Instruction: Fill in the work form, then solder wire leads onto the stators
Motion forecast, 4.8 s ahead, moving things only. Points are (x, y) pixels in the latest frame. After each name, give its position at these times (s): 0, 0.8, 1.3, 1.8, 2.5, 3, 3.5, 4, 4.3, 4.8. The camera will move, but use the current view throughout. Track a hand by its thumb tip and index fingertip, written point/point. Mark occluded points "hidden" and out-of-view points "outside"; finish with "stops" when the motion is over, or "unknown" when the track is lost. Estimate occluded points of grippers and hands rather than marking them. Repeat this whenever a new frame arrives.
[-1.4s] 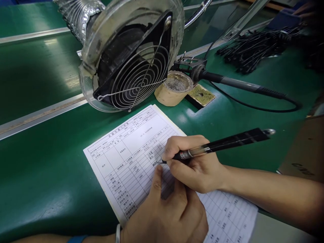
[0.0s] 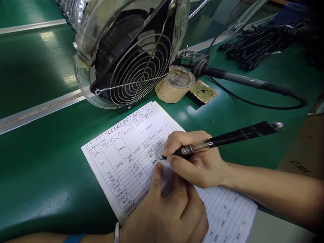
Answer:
black ballpoint pen: (221, 140) (222, 140) (224, 140) (225, 138) (224, 138) (224, 138) (225, 138) stops

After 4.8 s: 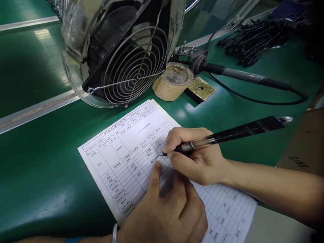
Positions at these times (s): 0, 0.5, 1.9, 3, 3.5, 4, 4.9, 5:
left hand: (191, 213)/(195, 196) (196, 218)/(196, 193) (196, 216)/(197, 194) (196, 218)/(196, 194) stops

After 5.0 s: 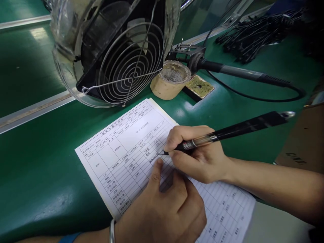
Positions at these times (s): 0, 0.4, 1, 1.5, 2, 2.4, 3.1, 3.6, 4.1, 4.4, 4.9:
black ballpoint pen: (226, 133) (227, 130) (227, 131) (224, 130) (224, 130) (224, 130) (226, 129) (226, 131) (231, 128) (218, 122) (220, 129)
left hand: (194, 219)/(194, 192) (196, 222)/(195, 193) (196, 221)/(195, 193) (197, 222)/(195, 193) (198, 222)/(194, 192) (196, 220)/(195, 193) (196, 221)/(195, 192) (196, 222)/(196, 194) (196, 222)/(195, 193) (198, 223)/(192, 192) (193, 205)/(192, 192)
right hand: (175, 151)/(175, 155) (175, 149)/(177, 153) (175, 150)/(176, 155) (175, 149)/(177, 153) (175, 148)/(176, 153) (176, 149)/(177, 154) (175, 148)/(177, 153) (175, 149)/(178, 154) (178, 149)/(181, 152) (178, 145)/(178, 148) (177, 148)/(176, 150)

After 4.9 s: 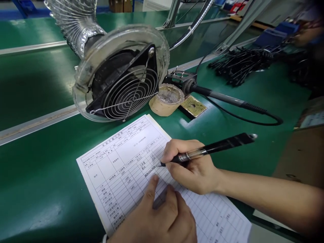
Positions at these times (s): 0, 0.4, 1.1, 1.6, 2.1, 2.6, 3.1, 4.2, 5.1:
black ballpoint pen: (208, 150) (207, 151) (209, 151) (210, 151) (212, 144) (211, 142) (207, 142) (215, 146) (214, 145)
left hand: (186, 224)/(186, 209) (183, 222)/(186, 211) (185, 227)/(187, 211) (184, 225)/(188, 211) (183, 226)/(186, 207) (189, 242)/(187, 208) stops
right hand: (171, 164)/(170, 166) (170, 164)/(167, 167) (171, 163)/(168, 167) (170, 162)/(167, 167) (174, 158)/(172, 161) (175, 156)/(171, 159) (175, 159)/(173, 163) (176, 160)/(178, 165) (175, 158)/(174, 163)

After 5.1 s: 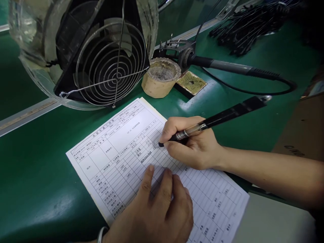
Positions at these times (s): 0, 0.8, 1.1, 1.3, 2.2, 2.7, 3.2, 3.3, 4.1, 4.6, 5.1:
black ballpoint pen: (213, 122) (204, 105) (214, 98) (204, 101) (201, 103) (200, 105) (213, 126) (214, 148) (195, 174) (184, 171) (207, 190)
left hand: (187, 221)/(185, 191) (185, 233)/(183, 199) outside/(175, 202) outside/(172, 200) (166, 231)/(169, 199) (166, 229)/(169, 199) (168, 236)/(170, 201) (168, 239)/(171, 202) outside outside/(176, 235) outside/(181, 228)
right hand: (170, 142)/(169, 146) (171, 129)/(168, 129) (175, 122)/(175, 125) (167, 124)/(175, 130) (163, 127)/(168, 128) (159, 130)/(158, 126) (167, 135)/(170, 135) (165, 152)/(163, 149) (149, 185)/(146, 188) (149, 189)/(147, 195) (152, 197)/(145, 208)

